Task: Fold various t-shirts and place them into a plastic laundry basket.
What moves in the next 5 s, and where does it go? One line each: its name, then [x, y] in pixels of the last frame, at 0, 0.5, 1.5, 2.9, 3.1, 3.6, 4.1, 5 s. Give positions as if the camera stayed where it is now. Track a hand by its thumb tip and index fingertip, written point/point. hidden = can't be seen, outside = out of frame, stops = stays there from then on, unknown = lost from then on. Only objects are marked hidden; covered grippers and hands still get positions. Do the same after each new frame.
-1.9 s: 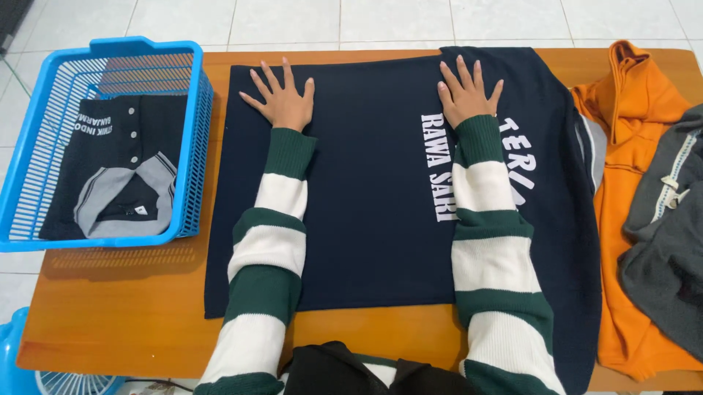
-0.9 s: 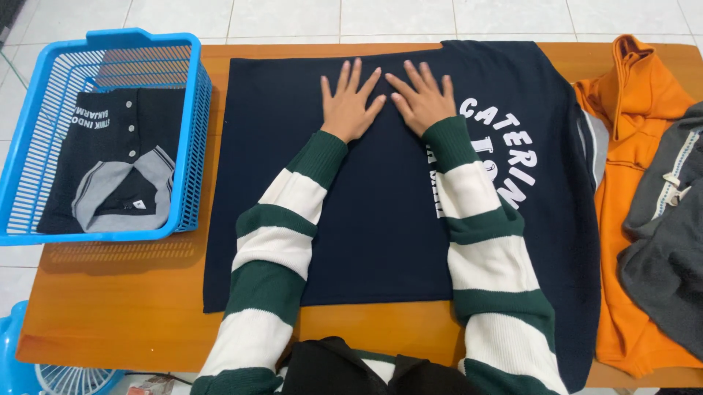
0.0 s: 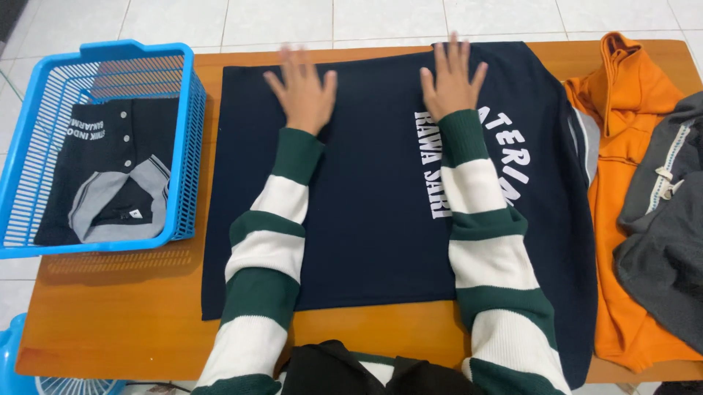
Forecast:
left hand: [332, 75]/[303, 48] [386, 109]/[385, 79] [388, 109]/[390, 76] [457, 203]/[458, 190] [454, 208]/[455, 196] [451, 207]/[460, 192] [455, 202]/[459, 191] [462, 213]/[479, 215]
right hand: [426, 73]/[441, 45] [378, 94]/[387, 64] [379, 95]/[389, 62] [465, 199]/[472, 184] [464, 207]/[472, 191] [465, 198]/[469, 189] [466, 196]/[469, 187] [483, 227]/[484, 210]

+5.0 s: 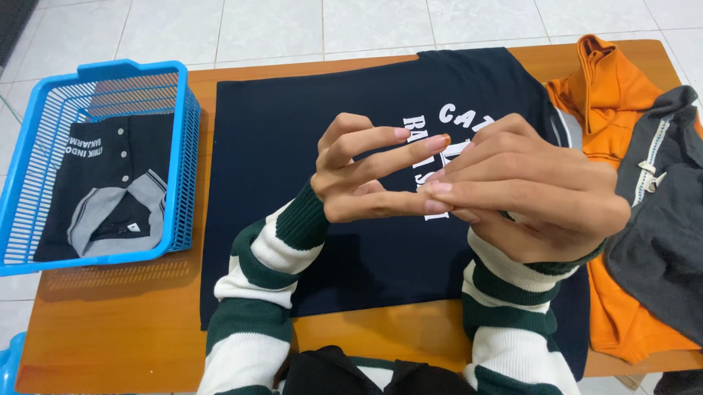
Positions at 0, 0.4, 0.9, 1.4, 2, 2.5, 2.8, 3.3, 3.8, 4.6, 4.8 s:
left hand: [435, 195]/[447, 194] [438, 199]/[447, 191] [443, 207]/[443, 188] [441, 199]/[447, 190] [435, 166]/[437, 153] [437, 161]/[436, 153] [429, 155]/[432, 149] [422, 145]/[434, 144] [413, 143]/[430, 134] [420, 174]/[436, 172] [417, 182]/[435, 176]
right hand: [448, 201]/[443, 180] [460, 194]/[448, 182] [457, 199]/[448, 184] [458, 205]/[449, 183] [451, 162]/[447, 144] [454, 155]/[442, 139] [446, 160]/[441, 133] [442, 139]/[440, 119] [436, 130]/[439, 114] [448, 160]/[445, 152] [477, 176]/[467, 150]

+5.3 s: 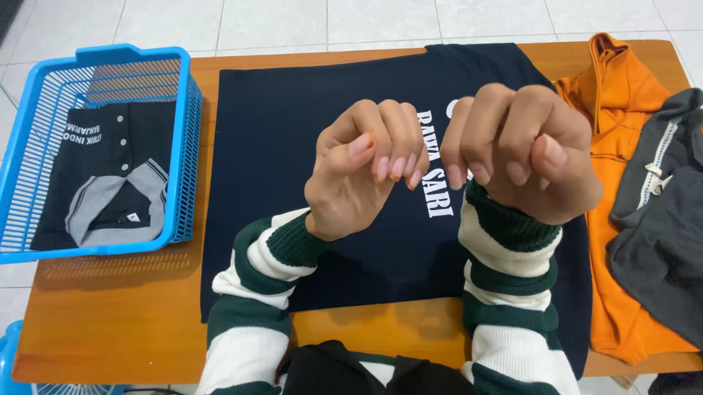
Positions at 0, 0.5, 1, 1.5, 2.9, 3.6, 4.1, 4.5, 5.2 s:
left hand: [359, 134]/[370, 172] [358, 146]/[370, 181] [357, 161]/[372, 189] [362, 172]/[368, 202] [355, 232]/[377, 249] [354, 234]/[375, 247] [399, 236]/[399, 215] [433, 194]/[404, 167] [426, 192]/[402, 170]
right hand: [551, 137]/[520, 170] [562, 146]/[514, 186] [574, 158]/[513, 194] [556, 177]/[509, 199] [427, 256]/[443, 214] [420, 250]/[432, 216] [446, 211]/[452, 195] [435, 209]/[448, 193] [459, 188]/[444, 183]

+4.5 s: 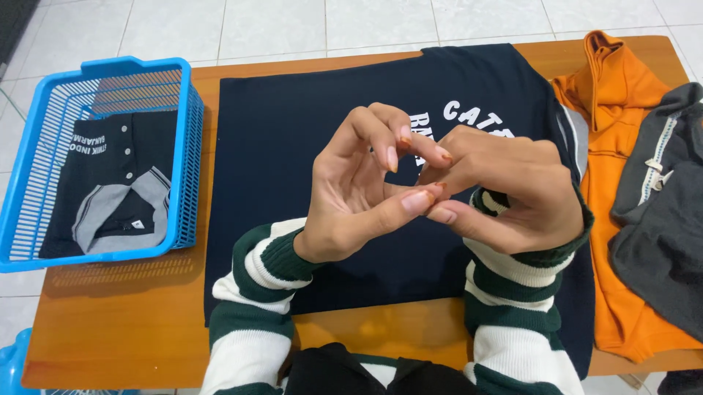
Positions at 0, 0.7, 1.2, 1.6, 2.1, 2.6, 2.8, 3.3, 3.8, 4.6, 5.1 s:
left hand: [422, 197]/[392, 170] [415, 194]/[391, 173] [417, 191]/[410, 185] [412, 190]/[423, 169] [406, 192]/[415, 162] [407, 203]/[407, 180] [409, 212]/[407, 192] [410, 211]/[399, 200] [412, 218]/[386, 219] [409, 206]/[381, 211] [402, 177]/[378, 184]
right hand: [425, 211]/[437, 195] [447, 190]/[433, 185] [433, 177]/[433, 174] [431, 175]/[424, 170] [425, 181]/[415, 177] [419, 193]/[413, 195] [425, 202]/[428, 209] [428, 211]/[439, 217] [422, 225]/[431, 222] [410, 205]/[424, 211] [409, 171]/[417, 180]

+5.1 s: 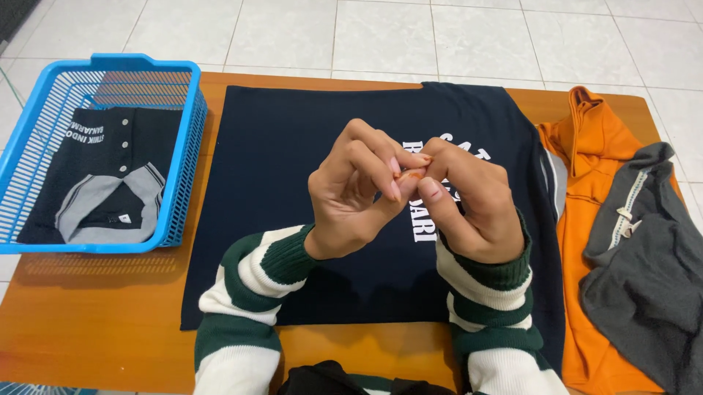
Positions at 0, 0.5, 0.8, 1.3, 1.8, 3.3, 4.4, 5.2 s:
navy polo shirt with white CATERING L2 RAWA SARI print: [384, 206] [384, 206] [384, 206] [384, 206] [384, 206] [411, 185] [406, 175] [416, 187]
left hand: [416, 186]/[394, 189] [414, 178]/[395, 182] [412, 176]/[393, 181] [396, 186]/[387, 181] [306, 293]/[302, 242] [218, 192]/[215, 190] [238, 224]/[213, 225] [220, 258]/[219, 241]
right hand: [423, 181]/[428, 191] [425, 171]/[430, 185] [427, 168]/[431, 182] [496, 218]/[487, 225] [539, 297]/[555, 281] [649, 223]/[640, 201] [565, 237]/[581, 241] [565, 251]/[574, 250]

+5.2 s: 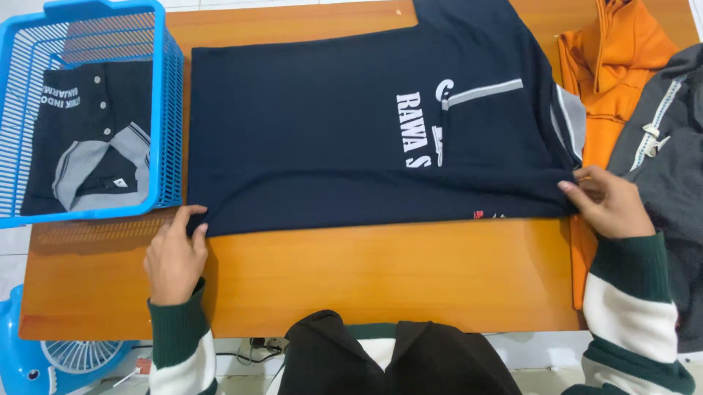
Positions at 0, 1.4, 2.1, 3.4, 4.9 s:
navy polo shirt with white CATERING L2 RAWA SARI print: [387, 132] [376, 142] [380, 141] [373, 138] [371, 143]
left hand: [204, 226]/[199, 209] [485, 97]/[471, 65] [441, 141]/[448, 136] [350, 192]/[345, 169] [318, 180]/[278, 145]
right hand: [567, 185]/[577, 183] [555, 175]/[574, 163] [557, 187]/[570, 169] [524, 199]/[548, 191] [399, 164]/[413, 127]

